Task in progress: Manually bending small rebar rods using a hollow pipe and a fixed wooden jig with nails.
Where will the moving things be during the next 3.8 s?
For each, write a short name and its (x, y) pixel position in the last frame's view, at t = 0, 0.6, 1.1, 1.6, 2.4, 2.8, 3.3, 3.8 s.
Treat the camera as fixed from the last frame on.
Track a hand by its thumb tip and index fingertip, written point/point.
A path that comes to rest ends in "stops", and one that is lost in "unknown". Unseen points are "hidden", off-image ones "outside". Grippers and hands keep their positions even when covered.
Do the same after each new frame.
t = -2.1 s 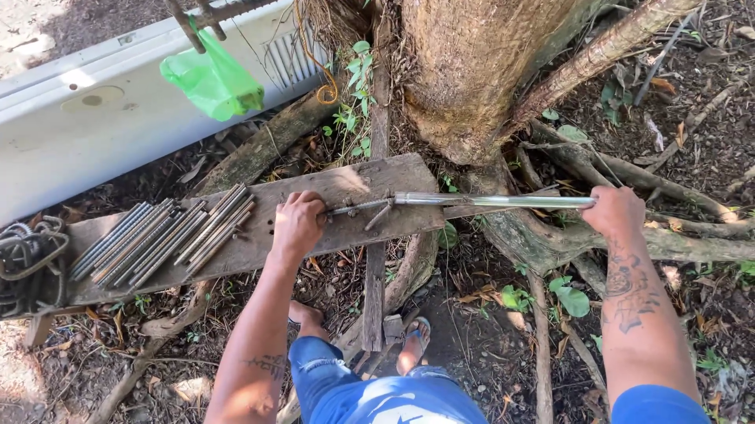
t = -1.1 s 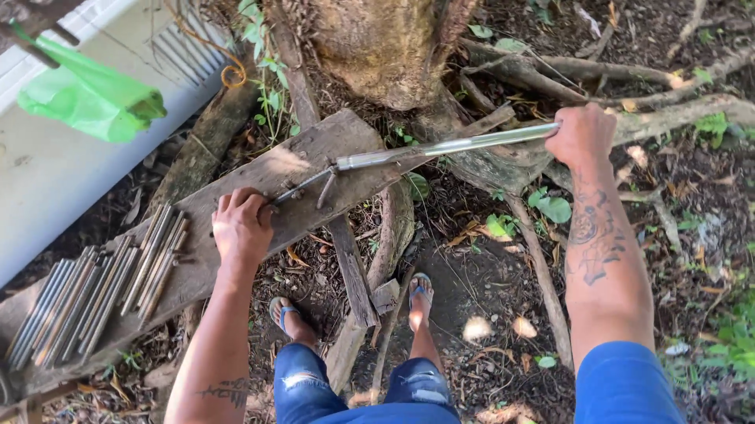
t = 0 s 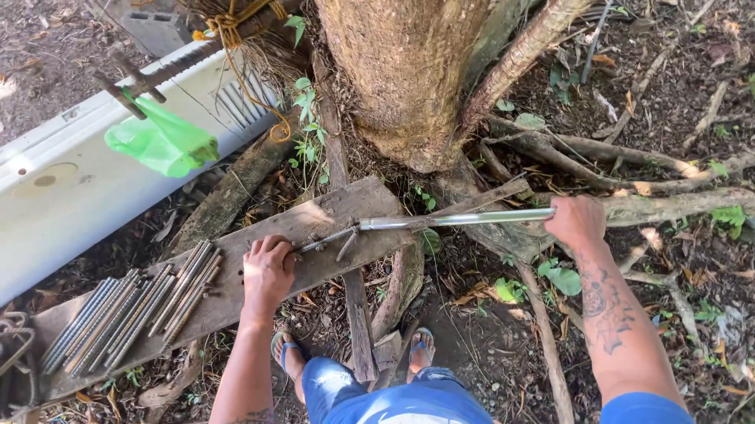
shiny hollow metal pipe: (467, 219) (465, 218) (464, 216) (468, 246) (434, 307) (432, 308) (432, 309) (398, 307)
short steel rebar rod: (337, 236) (340, 234) (333, 207) (357, 183) (338, 226) (333, 230) (332, 233) (310, 221)
left hand: (291, 255)/(291, 249) (293, 254)/(291, 252) (293, 242)/(292, 243) (312, 228)/(302, 214) (290, 251)/(289, 241) (289, 253)/(289, 242) (292, 266)/(290, 251) (445, 379)/(443, 372)
right hand: (547, 216)/(553, 215) (553, 222)/(554, 221) (549, 249)/(554, 246) (550, 318)/(553, 323) (477, 386)/(495, 403) (476, 390)/(495, 409) (473, 395)/(490, 408) (443, 421)/(450, 417)

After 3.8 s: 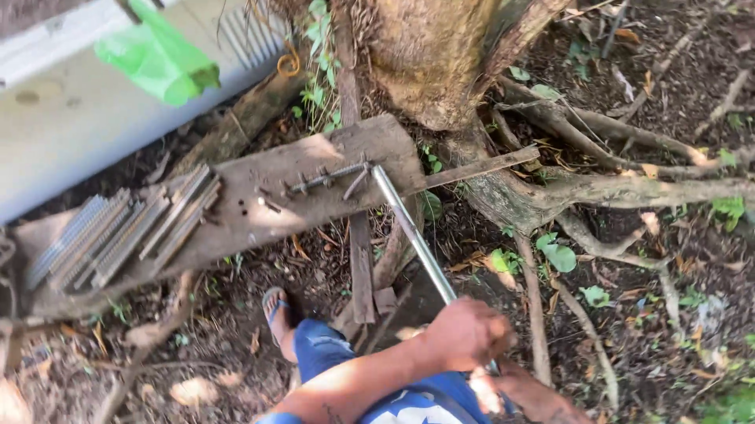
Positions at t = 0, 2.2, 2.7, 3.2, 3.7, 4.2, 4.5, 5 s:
shiny hollow metal pipe: (432, 271) (392, 313) (369, 291) (364, 297) (349, 327) (365, 327) (364, 330) (363, 336)
short steel rebar rod: (342, 173) (398, 210) (356, 204) (356, 204) (356, 204) (374, 194) (410, 178) (324, 219)
left hand: (490, 342)/(489, 334) (350, 395)/(332, 389) (313, 412)/(323, 396) (352, 389)/(345, 376) (331, 397)/(323, 392) (345, 406)/(333, 399) (349, 411)/(341, 404) (351, 412)/(342, 408)

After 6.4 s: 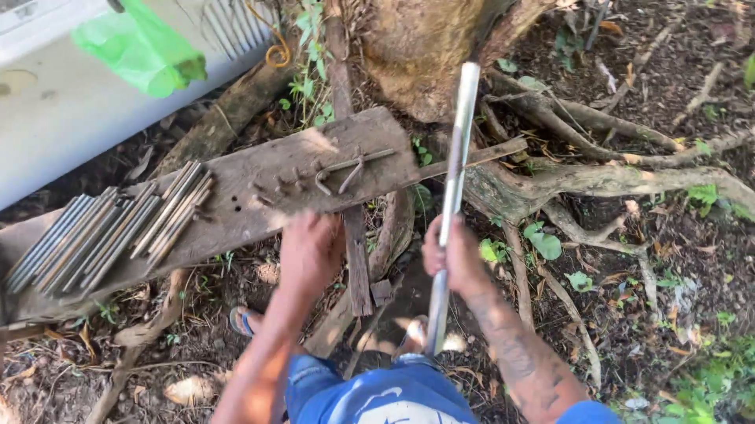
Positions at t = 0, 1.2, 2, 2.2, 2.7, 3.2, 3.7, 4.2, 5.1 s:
shiny hollow metal pipe: (452, 203) (527, 122) (503, 141) (509, 137) (498, 143) (499, 150) (498, 147) (500, 144) (407, 118)
short steel rebar rod: (349, 163) (376, 150) (379, 149) (378, 148) (376, 149) (371, 151) (359, 151) stops
left hand: (350, 239)/(345, 230) (345, 164)/(350, 155) (345, 162)/(351, 152) (345, 163)/(350, 152) (344, 166)/(351, 153) (347, 163)/(352, 152) (333, 192)/(322, 143) (341, 188)/(318, 150) (337, 188)/(317, 164)
right hand: (442, 217)/(432, 237) (508, 134)/(520, 129) (497, 148)/(504, 142) (502, 145)/(505, 141) (490, 152)/(494, 145) (492, 154)/(493, 146) (487, 144)/(492, 150) (487, 150)/(497, 145) (491, 147)/(497, 140)

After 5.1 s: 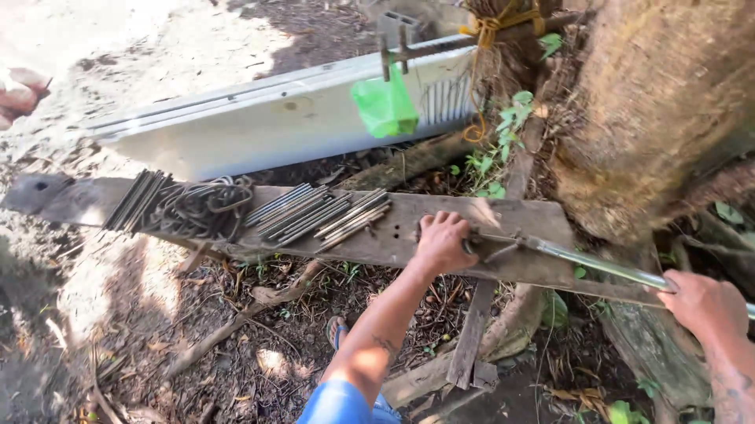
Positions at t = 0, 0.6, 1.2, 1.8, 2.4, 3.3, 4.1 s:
shiny hollow metal pipe: (559, 223) (670, 294) (667, 292) (671, 296) (663, 291) (654, 295) (655, 297)
left hand: (467, 259)/(459, 232) (472, 271)/(466, 242) (471, 259)/(471, 213) (465, 265)/(488, 201) stops
right hand: (651, 286)/(661, 282) (654, 295)/(673, 298) (684, 307)/(697, 309) (736, 317)/outside (730, 311)/(746, 320) (753, 326)/outside outside

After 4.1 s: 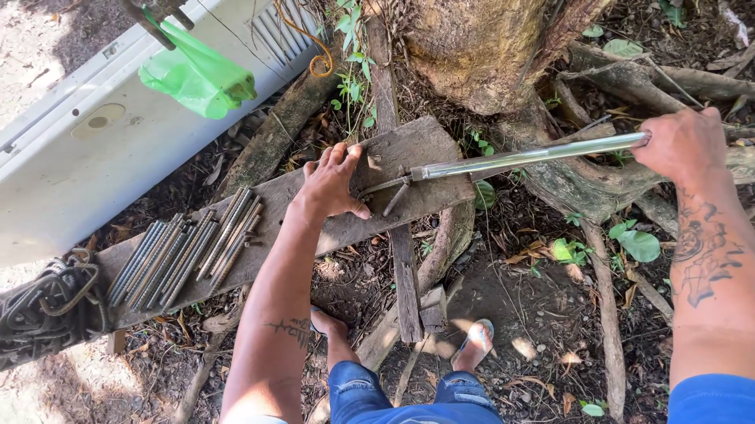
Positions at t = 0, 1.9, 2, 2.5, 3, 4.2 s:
shiny hollow metal pipe: (545, 154) hidden hidden hidden hidden (522, 226)
short steel rebar rod: (381, 186) (387, 184) (386, 186) (392, 189) (382, 188) (371, 169)
left hand: (364, 223)/(358, 145) (370, 222)/(352, 135) (370, 222)/(352, 136) (374, 226)/(361, 139) (361, 220)/(353, 139) (359, 204)/(350, 140)

